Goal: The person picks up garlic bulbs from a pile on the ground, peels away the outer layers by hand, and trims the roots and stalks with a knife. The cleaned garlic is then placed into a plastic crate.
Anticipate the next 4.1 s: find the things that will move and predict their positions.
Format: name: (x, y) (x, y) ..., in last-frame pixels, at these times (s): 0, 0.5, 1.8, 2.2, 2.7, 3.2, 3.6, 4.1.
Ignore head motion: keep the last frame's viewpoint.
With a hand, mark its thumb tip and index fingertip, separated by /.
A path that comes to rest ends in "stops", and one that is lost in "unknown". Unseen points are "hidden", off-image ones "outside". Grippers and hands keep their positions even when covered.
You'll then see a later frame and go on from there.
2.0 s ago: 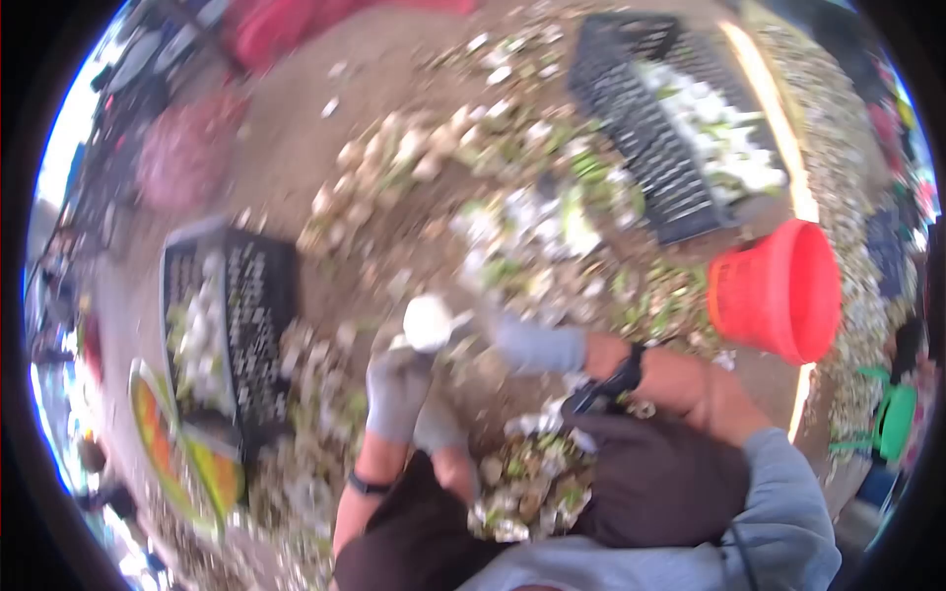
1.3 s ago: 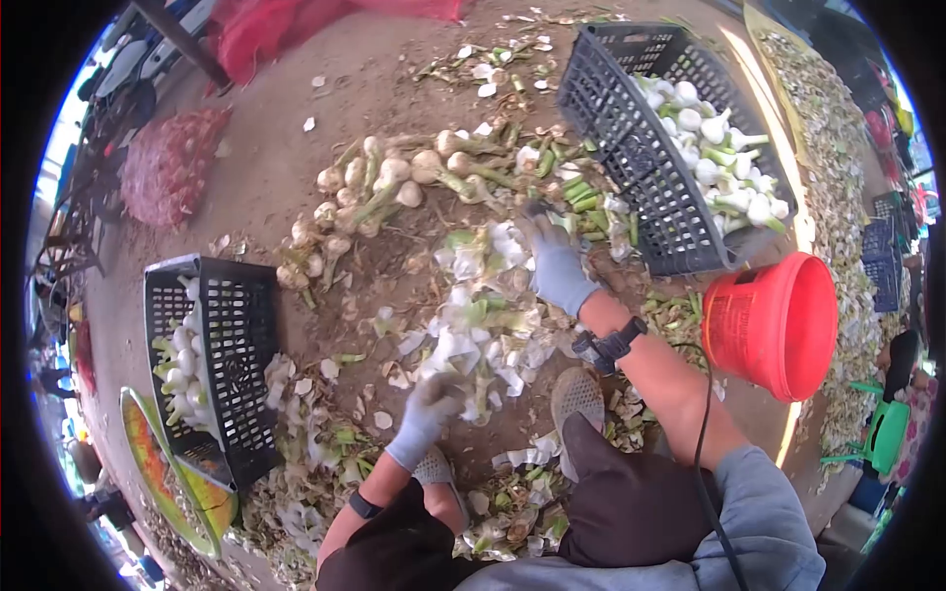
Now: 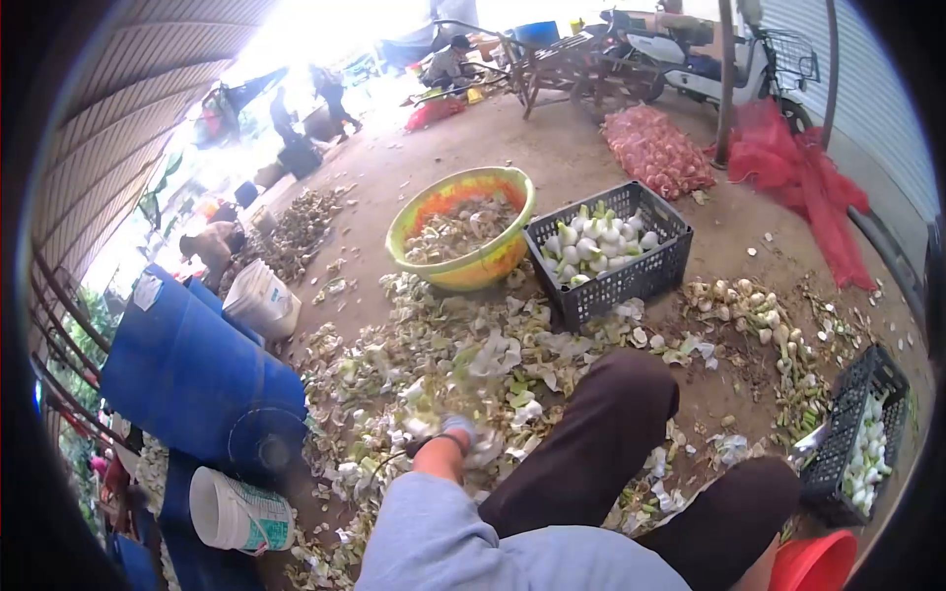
broad-bladed knife: (810, 440) (845, 403) (800, 394) (748, 362) (782, 394) (781, 412) (776, 402) (739, 360)
garlic bulb: hidden hidden (723, 365) (736, 378) (741, 387) (700, 464) stops
garlic bulb: hidden hidden hidden hidden (741, 312) (728, 320) (718, 326) (777, 336)
left hand: (472, 437)/(467, 432) (558, 320)/(559, 315) (743, 354)/(742, 340) (772, 364)/(769, 349) (773, 367)/(780, 341) (699, 334)/(689, 323) (704, 336)/(706, 324) (763, 365)/(765, 355)
right hand: (777, 470)/(776, 470) (822, 429)/(819, 435) (782, 405)/(777, 406) (765, 384)/(772, 379) (773, 406)/(775, 411) (763, 422)/(763, 428) (758, 414)/(760, 420) (755, 383)/(763, 376)

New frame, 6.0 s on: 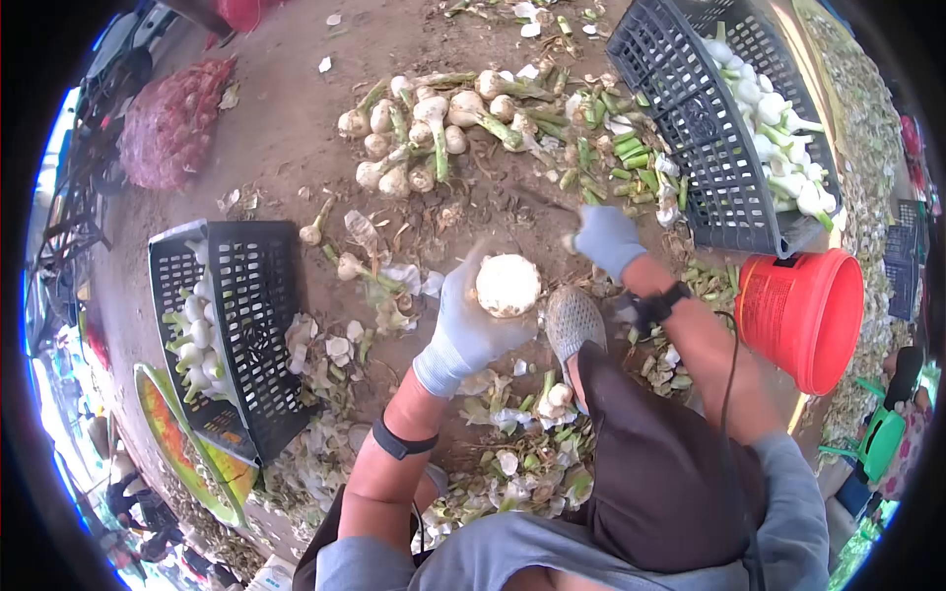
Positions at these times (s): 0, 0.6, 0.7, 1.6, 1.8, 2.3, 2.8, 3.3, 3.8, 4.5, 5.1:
broad-bladed knife: (544, 202) (574, 221) (566, 219) (465, 301) (486, 287) (533, 229) (562, 210) (537, 219) (543, 191) (583, 211) (551, 206)
garlic bulb: (507, 284) (460, 357) stops
garlic bulb: (349, 267) (349, 267) (349, 267) (475, 254) (485, 257) (502, 308) (449, 307) stops
large garlic bulb: (395, 183) (395, 183) (395, 183) (395, 183) (395, 183) (395, 183) (402, 188) (448, 226) (503, 286) (517, 405) (517, 405)
garlic bulb: (370, 174) (370, 174) (370, 174) (370, 174) (370, 174) (370, 174) (370, 174) (370, 174) (370, 174) (370, 174) (401, 208)
left hand: (529, 303)/(516, 256) (433, 283)/(406, 260) (364, 264)/(341, 272) (510, 268)/(486, 246) (514, 284)/(498, 255) (536, 338)/(517, 274) (397, 206)/(412, 172) (446, 231)/(439, 212) (515, 290)/(483, 239) (421, 231)/(433, 244) (406, 227)/(389, 181)
right hand: (568, 244)/(578, 232) (566, 272)/(578, 268) (559, 266)/(571, 266) (527, 278)/(526, 271) (541, 264)/(539, 255) (553, 293)/(562, 280) (562, 258)/(574, 252) (544, 273)/(557, 257) (559, 233)/(565, 222) (576, 263)/(583, 258) (552, 254)/(564, 245)

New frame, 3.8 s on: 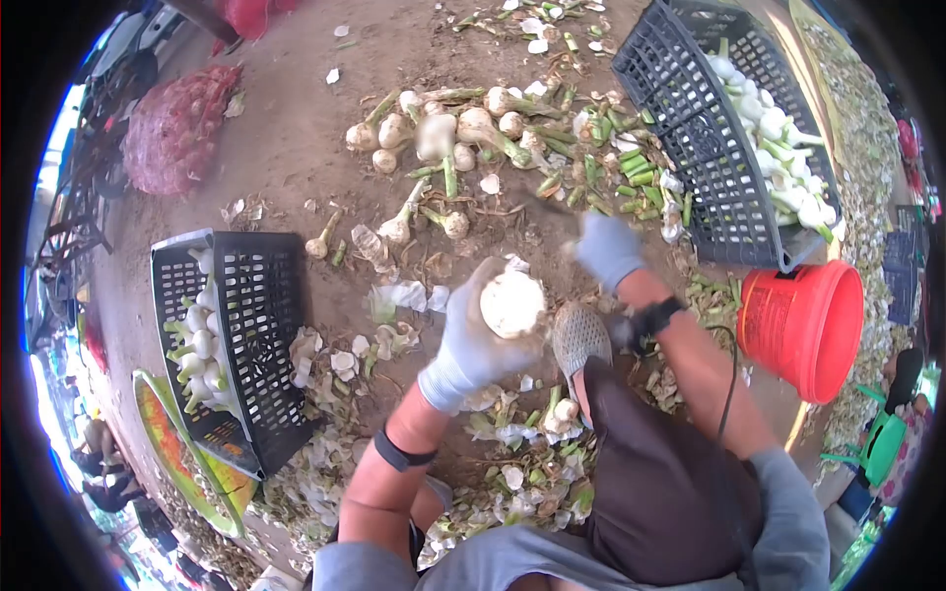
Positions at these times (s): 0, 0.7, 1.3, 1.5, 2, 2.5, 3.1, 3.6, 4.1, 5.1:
broad-bladed knife: (553, 208) (589, 228) (560, 223) (507, 266) (572, 256) (592, 236) (485, 291) (560, 235) (589, 226) (543, 215)
large garlic bulb: (511, 303) (523, 421) stops
garlic bulb: (395, 230) (395, 230) (414, 225) (454, 253) (501, 281) (494, 360) stops
garlic bulb: (455, 225) (455, 225) (455, 225) (455, 225) (455, 225) (455, 225) (503, 250) (487, 265) (462, 315) (462, 315)
small garlic bulb: (316, 247) (316, 247) (316, 247) (316, 247) (316, 247) (316, 247) (316, 247) (316, 247) (316, 247) (518, 271)
left hand: (528, 307)/(497, 257) (432, 248)/(443, 260) (419, 243)/(401, 197) (484, 260)/(453, 227) (517, 304)/(498, 254) (489, 263)/(455, 223) (537, 271)/(507, 241) (505, 278)/(479, 242) (327, 241)/(340, 254) (544, 281)/(530, 250)
right hand: (568, 251)/(574, 239) (583, 279)/(590, 275) (560, 271)/(572, 262) (538, 289)/(554, 268) (568, 268)/(583, 264) (587, 286)/(595, 283) (546, 293)/(552, 272) (571, 283)/(578, 272) (575, 275)/(587, 277) (567, 251)/(576, 241)

